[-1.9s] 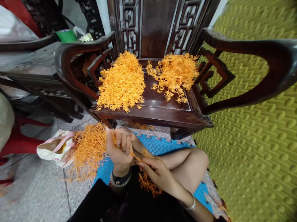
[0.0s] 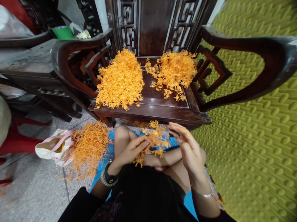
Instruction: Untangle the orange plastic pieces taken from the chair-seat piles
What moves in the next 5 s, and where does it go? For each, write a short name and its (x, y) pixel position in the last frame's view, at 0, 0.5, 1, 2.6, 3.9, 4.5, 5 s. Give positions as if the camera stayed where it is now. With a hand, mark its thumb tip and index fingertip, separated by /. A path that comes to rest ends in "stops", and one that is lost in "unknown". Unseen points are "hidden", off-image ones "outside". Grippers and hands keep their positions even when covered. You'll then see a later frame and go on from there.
tangled orange plastic sprigs: (153, 142) (148, 160) (148, 161) (160, 161) (151, 163) (153, 159) (158, 147)
left hand: (150, 141)/(152, 146) (147, 147)/(151, 145) (147, 144)/(144, 149) unknown
right hand: (177, 137)/(171, 127) (149, 146)/(147, 137) (142, 155)/(146, 163) (167, 157)/(169, 171) (156, 146)/(158, 157) (169, 148)/(165, 155) (164, 142)/(158, 147)

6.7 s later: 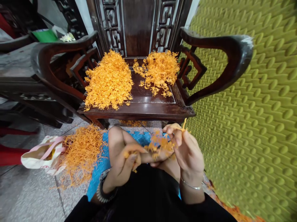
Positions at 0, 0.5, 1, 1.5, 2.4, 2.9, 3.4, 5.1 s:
tangled orange plastic sprigs: (160, 144) (159, 156) (190, 121) (164, 135) (154, 150) (148, 151) (152, 155) (140, 129)
left hand: (134, 151)/(143, 146) (165, 154)/(162, 152) (113, 118)/(114, 124) (113, 65)/(109, 62) (159, 136)/(155, 140) (151, 133)/(148, 143) (153, 146)/(150, 155) (143, 129)/(148, 129)
right hand: (184, 129)/(178, 147) (176, 126)/(173, 145) (253, 129)/(234, 146) (200, 126)/(194, 139) (180, 121)/(169, 121) (153, 141)/(153, 134) (150, 136)/(149, 142) (143, 135)/(141, 139)

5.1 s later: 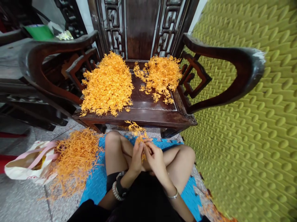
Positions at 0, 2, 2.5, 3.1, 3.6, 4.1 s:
tangled orange plastic sprigs: (140, 139) (129, 173) (140, 166) (151, 153) (143, 174) (123, 165)
right hand: (143, 145)/(141, 149) (132, 182)/(144, 194) (142, 157)/(142, 169) (153, 146)/(150, 155) (136, 157)/(136, 170) (125, 173)/(125, 188)

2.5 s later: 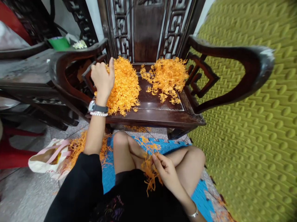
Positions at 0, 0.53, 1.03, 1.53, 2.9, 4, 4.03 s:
tangled orange plastic sprigs: (150, 163) (160, 151) (154, 169) (137, 157) (147, 167) (161, 136) (160, 136)
left hand: (112, 59)/(110, 72) (130, 75)/(124, 66) (121, 131)/(137, 147) (75, 152)/(116, 154) (75, 110)/(97, 123) (162, 145)/(166, 117) (164, 146)/(167, 122)
right hand: (152, 154)/(152, 166) (163, 144)/(159, 153) (146, 153)/(147, 166) (138, 166)/(138, 181) (153, 168)/(158, 186) (177, 130)/(171, 131) (177, 131)/(171, 130)

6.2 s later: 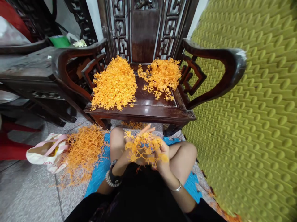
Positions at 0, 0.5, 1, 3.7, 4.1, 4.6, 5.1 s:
tangled orange plastic sprigs: (145, 148) (145, 137) (172, 135) hidden hidden hidden (141, 147)
handful of small orange plastic florets: hidden hidden hidden hidden hidden (121, 112) (130, 132)
right hand: (153, 141)/(149, 142) (156, 134)/(154, 147) (173, 132)/(170, 150) unknown

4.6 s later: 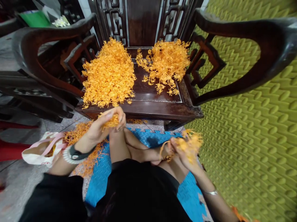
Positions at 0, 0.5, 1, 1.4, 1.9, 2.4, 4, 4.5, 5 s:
tangled orange plastic sprigs: hidden (141, 149) (136, 147) (130, 143) (130, 143) (130, 143) (133, 138) (132, 140) (136, 148)
handful of small orange plastic florets: (111, 121) (128, 135) (128, 137) (112, 131) (104, 120) (119, 134) hidden hidden hidden
left hand: (109, 126)/(123, 133) (122, 121)/(136, 120) (123, 126)/(139, 120) (105, 123)/(115, 127) (104, 118)/(109, 118) (128, 132)/(128, 142) (115, 136)/(122, 147) (116, 138)/(122, 149) (130, 142)/(133, 157)

